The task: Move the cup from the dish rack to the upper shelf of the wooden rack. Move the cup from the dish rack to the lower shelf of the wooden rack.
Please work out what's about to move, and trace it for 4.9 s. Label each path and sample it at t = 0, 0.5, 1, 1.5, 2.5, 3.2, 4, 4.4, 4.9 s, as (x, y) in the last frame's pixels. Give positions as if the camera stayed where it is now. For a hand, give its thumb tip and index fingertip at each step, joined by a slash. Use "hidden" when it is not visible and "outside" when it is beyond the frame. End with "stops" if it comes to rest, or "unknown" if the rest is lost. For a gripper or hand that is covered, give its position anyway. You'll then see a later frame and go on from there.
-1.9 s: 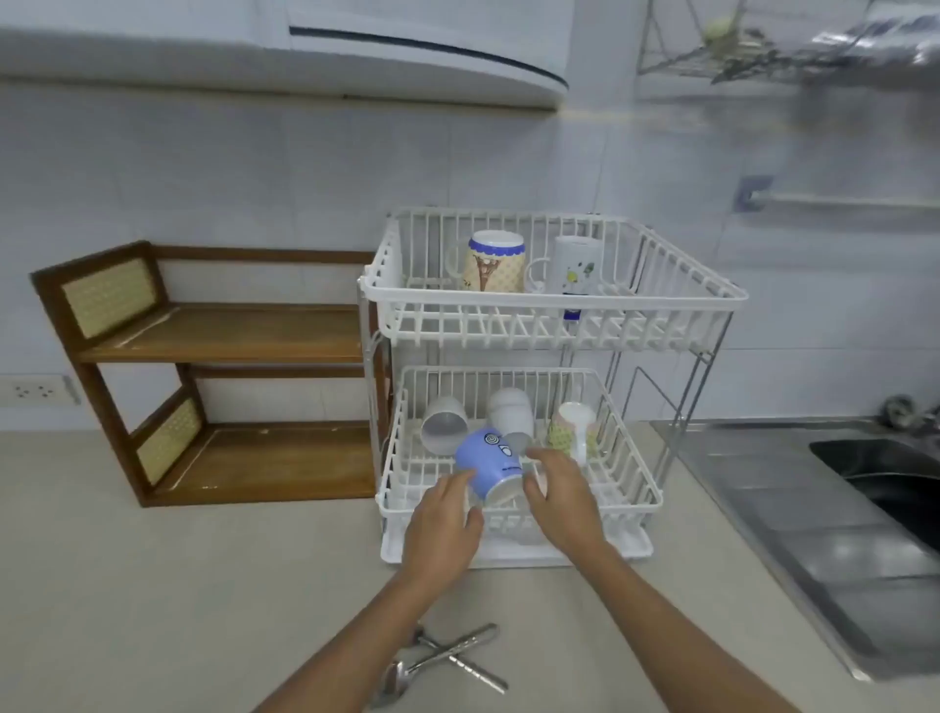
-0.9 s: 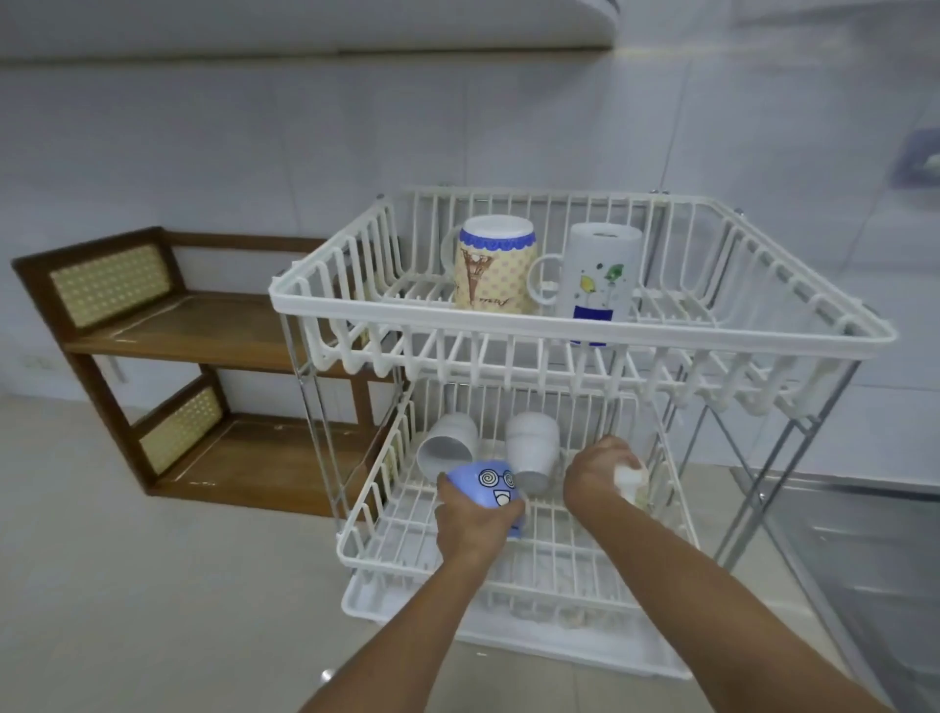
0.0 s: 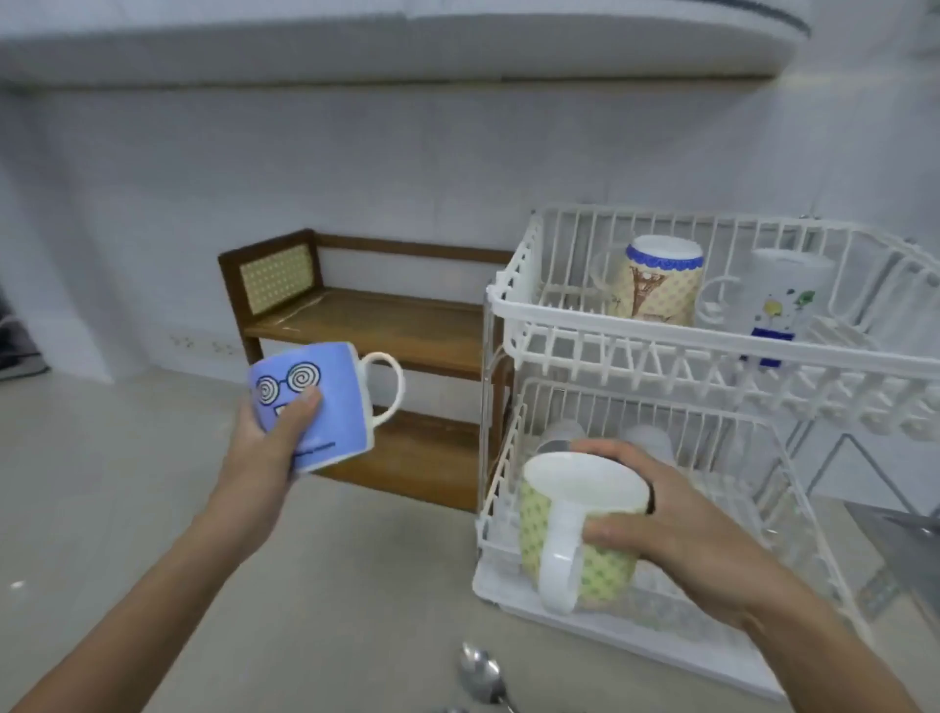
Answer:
blue cartoon face mug: (314, 406) (300, 275) (316, 287) stops
green patterned anchor mug: (580, 529) (369, 300) (389, 299) (378, 296) (386, 293) stops
white mug with yellow logo: (561, 438) (561, 438) (561, 438) (561, 438) (564, 433) (572, 444) (368, 478) (332, 424) (333, 419)
white mug with yellow logo: (648, 444) (648, 444) (648, 444) (648, 444) (638, 451) (641, 453) (519, 532) (374, 463) (394, 434)
left hand: (317, 386)/(301, 366) (327, 275)/(276, 236) (335, 280)/(298, 250) (326, 288)/(286, 255) (594, 446)/(548, 414) (606, 461)/(569, 419) (377, 466)/(395, 411) (350, 416)/(347, 380) (351, 420)/(341, 397)
right hand: (570, 541)/(549, 459) (332, 282)/(398, 269) (360, 284)/(414, 269) (364, 289)/(412, 262) (625, 461)/(676, 456) (618, 463)/(662, 450) (487, 559)/(523, 473) (342, 469)/(396, 419) (368, 439)/(420, 414)

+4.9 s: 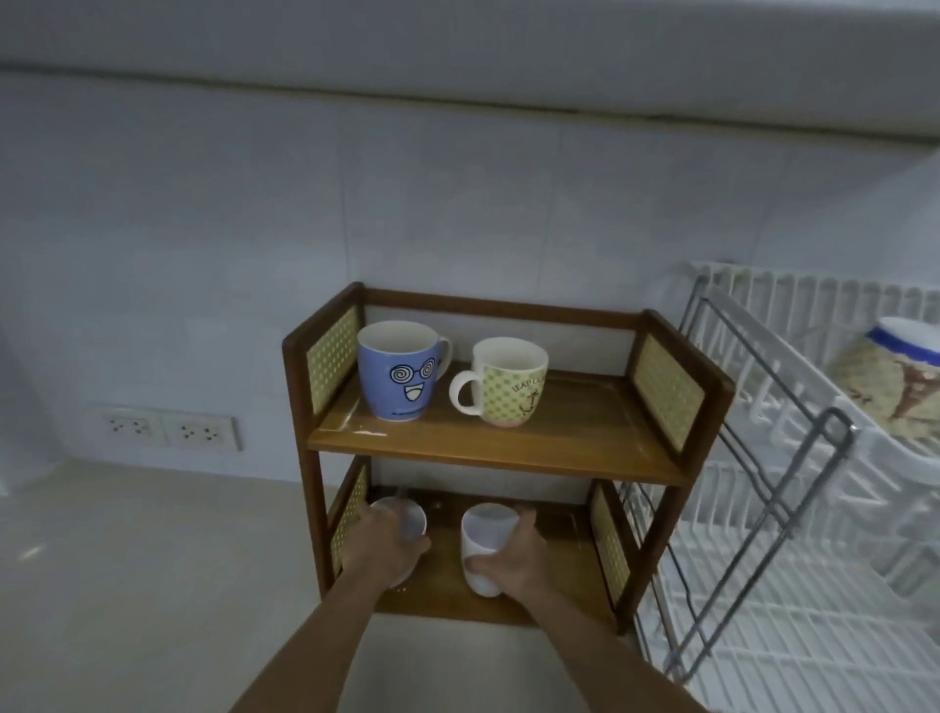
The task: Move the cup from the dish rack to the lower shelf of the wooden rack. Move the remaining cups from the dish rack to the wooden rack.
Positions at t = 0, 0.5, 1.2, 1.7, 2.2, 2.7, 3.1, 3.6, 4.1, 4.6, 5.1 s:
cream Eiffel Tower mug: (896, 376) (896, 376) (896, 376) (921, 377) (877, 376) (759, 290) (503, 462) (522, 529) (543, 542) (574, 554) (567, 547)
tall white mug with blue label: hidden hidden hidden outside outside outside (638, 349) (612, 389) (612, 400) stops
left hand: (428, 534)/(398, 498) (431, 536)/(400, 484) outside (827, 365)/outside (832, 342)/outside (831, 366)/(707, 220) (567, 493)/(470, 426) (564, 569)/(491, 496) (578, 579)/(517, 502) (601, 586)/(547, 523) (589, 584)/(543, 519)
right hand: (460, 560)/(511, 512) (460, 558)/(505, 501) outside outside outside outside (586, 359)/(631, 322) (574, 393)/(619, 370) (585, 640)/(596, 593) outside/(556, 668) outside/(556, 669)

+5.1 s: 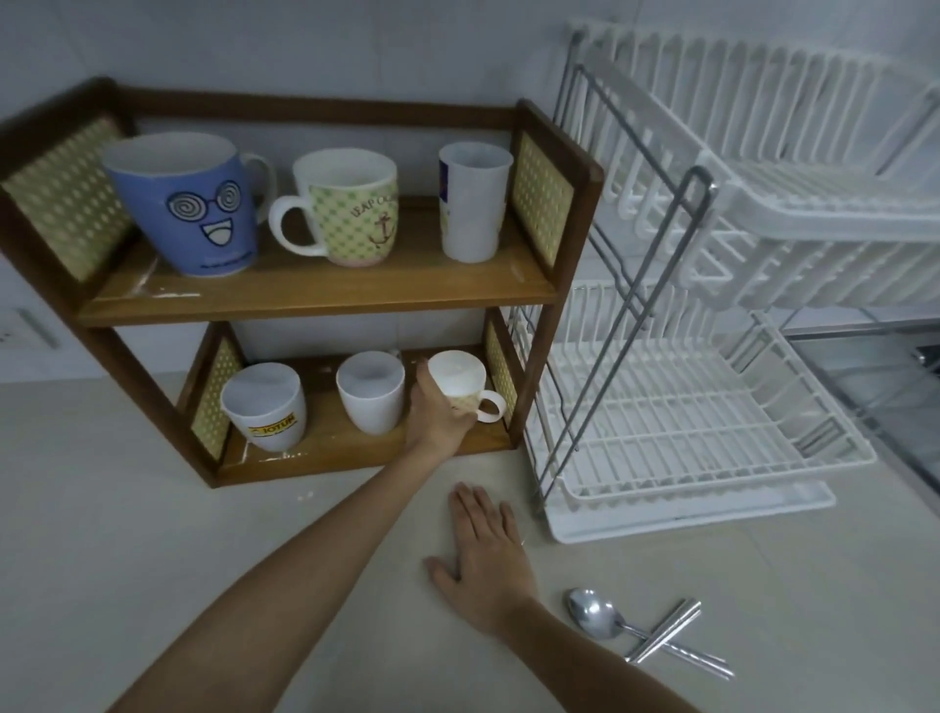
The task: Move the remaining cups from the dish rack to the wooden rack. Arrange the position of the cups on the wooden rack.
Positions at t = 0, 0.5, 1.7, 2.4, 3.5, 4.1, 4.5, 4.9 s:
blue cartoon face mug: (186, 203) (186, 203) (169, 212) (172, 209) (166, 190) stops
green patterned anchor mug: (347, 206) (347, 206) (348, 214) (334, 218) (342, 226) (344, 231) (346, 211) (346, 211)
left hand: (478, 412)/(431, 362) (199, 97)/(218, 6) (225, 203)/(211, 120) (218, 184)/(203, 112) (381, 199)/(371, 144) (383, 193)/(376, 123) (292, 417)/(309, 399) (306, 404)/(245, 378)
right hand: (429, 555)/(454, 487) (356, 213)/(343, 184) (288, 206)/(345, 170) (278, 209)/(305, 158) (436, 198)/(431, 139) (442, 185)/(473, 136) (357, 409)/(362, 397) (374, 406)/(341, 353)

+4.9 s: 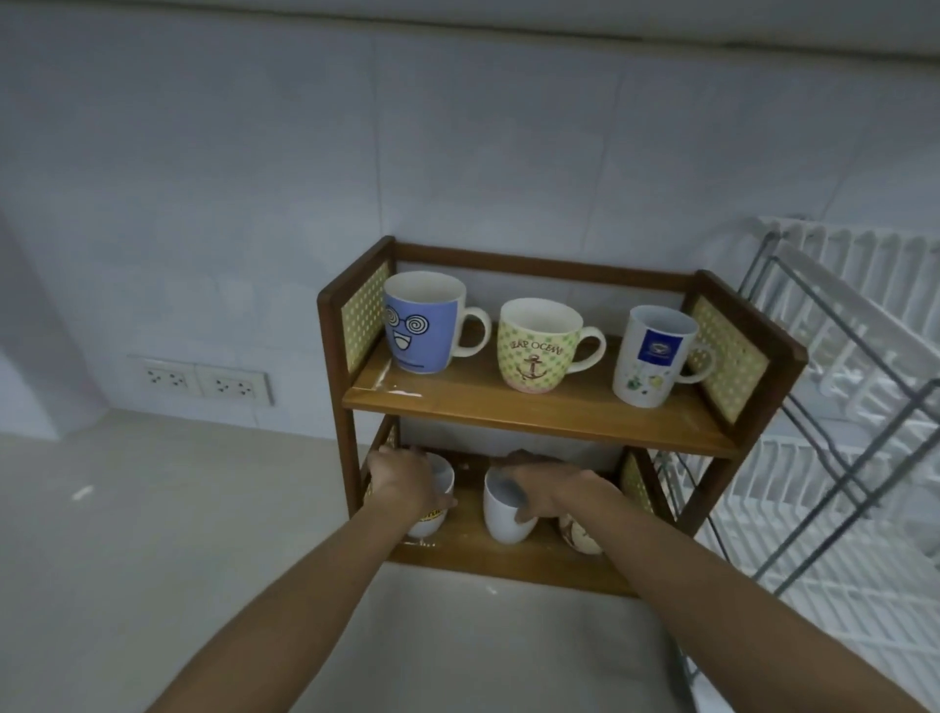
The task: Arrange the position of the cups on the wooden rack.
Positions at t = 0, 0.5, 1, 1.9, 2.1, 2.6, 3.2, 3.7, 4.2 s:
cream Eiffel Tower mug: (583, 529) (583, 529) (583, 529) (583, 529) (583, 529) (583, 529) (583, 529) (593, 517) (603, 533)
left hand: (457, 500)/(408, 462) (464, 508)/(437, 452) (454, 500)/(426, 460) (438, 495)/(431, 438) (435, 498)/(442, 443) (437, 498)/(440, 444) (449, 497)/(447, 440) (540, 513)/(515, 456) (535, 514)/(517, 462)
right hand: (517, 516)/(492, 457) (516, 519)/(493, 458) (507, 522)/(499, 463) (518, 520)/(482, 462) (522, 515)/(478, 467) (510, 520)/(487, 466) (532, 506)/(505, 452) (571, 519)/(576, 473) (560, 510)/(579, 477)

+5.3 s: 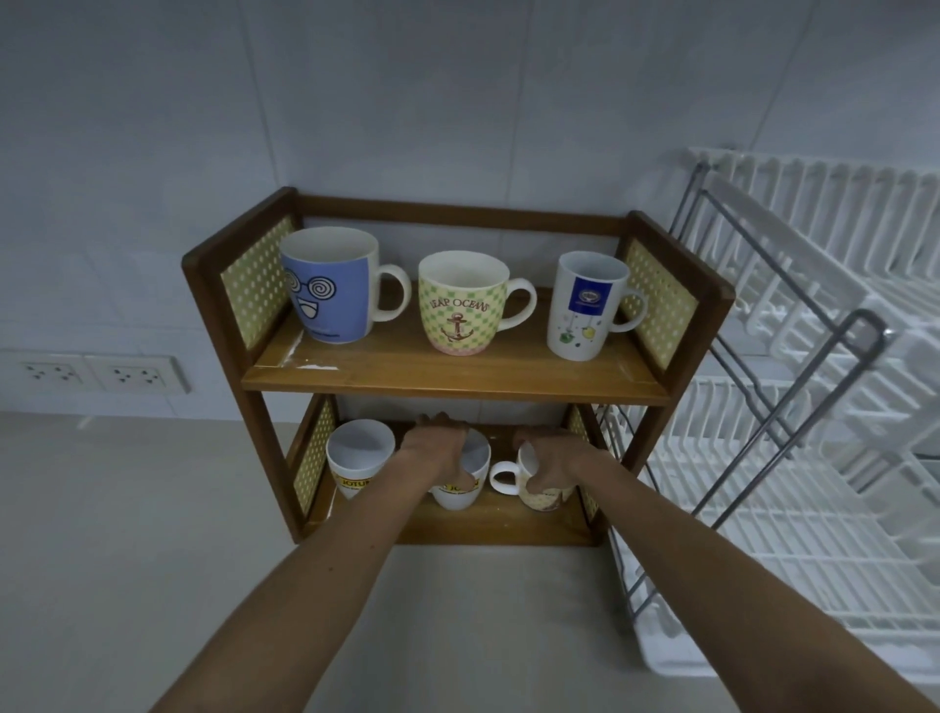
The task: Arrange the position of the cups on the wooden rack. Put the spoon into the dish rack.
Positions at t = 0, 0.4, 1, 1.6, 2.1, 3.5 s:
metal spoon: hidden hidden hidden outside outside (714, 514)
metal spoon: hidden hidden outside outside outside (701, 525)
left hand: (469, 483)/(460, 431) (464, 479)/(451, 428) outside/(584, 690) outside outside (688, 513)/(668, 514)
right hand: (528, 490)/(516, 443) (528, 491)/(515, 445) outside/(604, 695) outside outside (715, 504)/(715, 507)

